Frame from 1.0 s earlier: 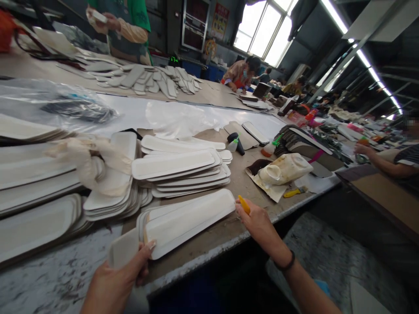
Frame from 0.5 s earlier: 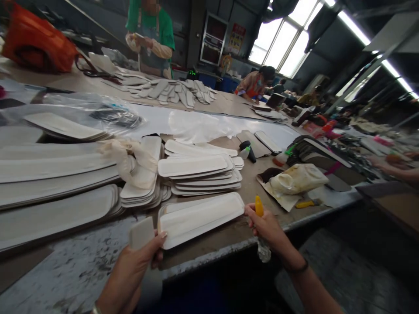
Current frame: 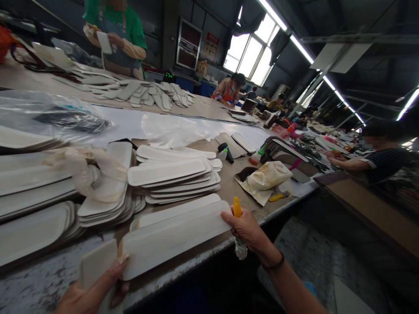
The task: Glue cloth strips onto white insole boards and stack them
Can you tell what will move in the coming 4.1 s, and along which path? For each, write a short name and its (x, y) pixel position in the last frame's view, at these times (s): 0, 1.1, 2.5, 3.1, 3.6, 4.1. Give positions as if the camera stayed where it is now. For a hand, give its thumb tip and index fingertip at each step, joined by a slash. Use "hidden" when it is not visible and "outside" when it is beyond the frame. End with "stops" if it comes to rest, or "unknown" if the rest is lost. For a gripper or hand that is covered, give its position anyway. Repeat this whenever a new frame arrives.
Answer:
yellow-handled glue brush: (238, 222) (227, 191) (205, 208) (232, 200) (212, 215) (197, 215)
bunch of cloth strips: (99, 266) hidden (115, 251) (114, 249) (113, 251) (116, 253)
white insole board: (177, 238) (174, 201) (169, 173) stops
right hand: (221, 211)/(226, 217) (213, 183)/(220, 194) (195, 204)/(201, 209) (221, 196)/(223, 201) (203, 218)/(200, 213) (187, 213)/(188, 216)

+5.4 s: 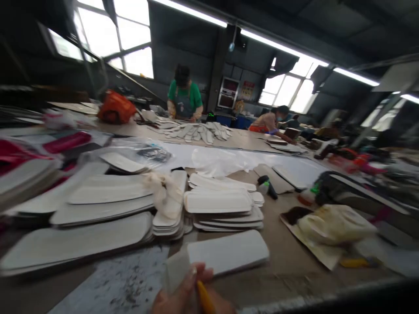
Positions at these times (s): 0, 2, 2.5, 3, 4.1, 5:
yellow-handled glue brush: hidden hidden hidden (285, 268) (211, 245) (208, 248)
white cloth strip: hidden hidden hidden (264, 259) (207, 252) (207, 255)

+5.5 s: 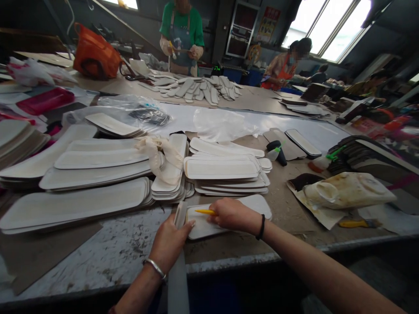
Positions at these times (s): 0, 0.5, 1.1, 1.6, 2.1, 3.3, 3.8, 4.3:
yellow-handled glue brush: (208, 212) (249, 204) (254, 201) (260, 198) (288, 209) (295, 240) (275, 221) (231, 260)
bunch of cloth strips: (180, 222) (179, 221) (180, 220) (179, 220) (176, 222) hidden (168, 227) (168, 226)
white insole board: (228, 217) (228, 217) (228, 217) (228, 217) (227, 219) (222, 233) (220, 225) (217, 225)
white cloth strip: (208, 218) (225, 218) (222, 220) (220, 220) (225, 220) (220, 231) (219, 225) (217, 225)
left hand: (194, 219)/(189, 221) (194, 218)/(188, 223) (194, 217)/(188, 224) (193, 218)/(184, 224) (193, 222)/(182, 231) unknown
right hand: (210, 219)/(213, 220) (244, 213)/(249, 217) (255, 205)/(259, 206) (260, 201)/(265, 203) (272, 202)/(271, 206) (270, 221)/(279, 236) (272, 223)/(268, 222) (223, 246)/(214, 229)

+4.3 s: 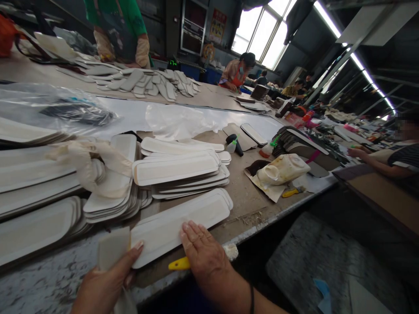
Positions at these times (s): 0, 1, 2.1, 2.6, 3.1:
yellow-handled glue brush: (196, 260) (244, 204) (238, 199) (234, 161) (227, 168)
bunch of cloth strips: (114, 251) hidden (98, 240) (108, 236) (117, 233)
white insole board: (180, 229) (181, 228) (181, 210) (186, 157) (184, 160)
white cloth strip: (180, 229) (181, 228) (180, 209) (187, 157) hidden
right hand: (188, 248)/(177, 234) (236, 203)/(230, 199) (224, 184)/(233, 195) (222, 144)/(229, 158) (224, 154)/(220, 167)

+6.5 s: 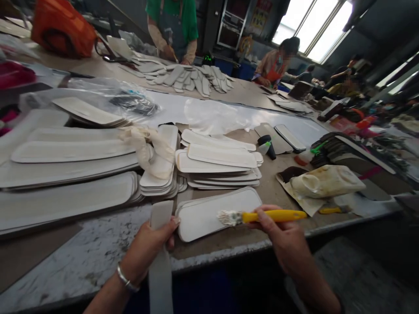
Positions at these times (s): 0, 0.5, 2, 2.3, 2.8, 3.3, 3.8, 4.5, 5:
yellow-handled glue brush: (262, 216) (229, 217) (266, 223) (231, 234) (229, 229) (277, 207) (298, 223) (198, 251) (216, 236)
bunch of cloth strips: (160, 235) (159, 236) (161, 219) (162, 222) (160, 226) (161, 220) (152, 229) (150, 245) (151, 260)
white cloth strip: hidden hidden hidden hidden hidden hidden hidden (190, 297) (204, 270)
left hand: (184, 216)/(180, 225) (180, 217)/(180, 227) (179, 218)/(168, 241) (179, 219)/(173, 239) (180, 217)/(171, 242) (182, 215)/(170, 240) (175, 215)/(169, 224) (174, 241)/(176, 234) (176, 240)/(175, 242)
right hand: (259, 212)/(257, 211) (222, 212)/(224, 213) (260, 221)/(253, 213) (230, 232)/(221, 225) (222, 226)/(218, 223) (273, 205)/(270, 204) (282, 213)/(274, 212) (183, 264)/(193, 274) (202, 239)/(208, 250)

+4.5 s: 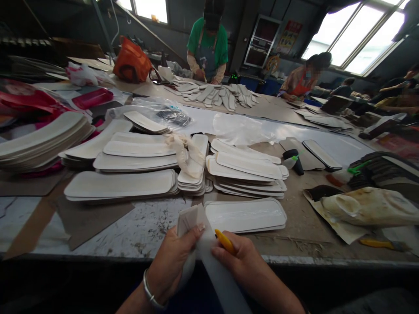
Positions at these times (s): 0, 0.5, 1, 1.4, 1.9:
yellow-handled glue brush: (225, 242) (241, 233) (237, 208) (230, 208) (229, 210)
bunch of cloth strips: (190, 225) (188, 239) (191, 220) (194, 218) (196, 217)
white cloth strip: (219, 275) (229, 261) (260, 246) (248, 240) (253, 245)
left hand: (211, 223)/(207, 223) (209, 226)/(205, 231) (210, 215)/(204, 220) (210, 217)/(207, 221) (215, 214)/(208, 221)
right hand: (213, 248)/(220, 260) (229, 233)/(232, 246) (231, 217)/(245, 221) (229, 216)/(237, 220) (228, 217)/(233, 221)

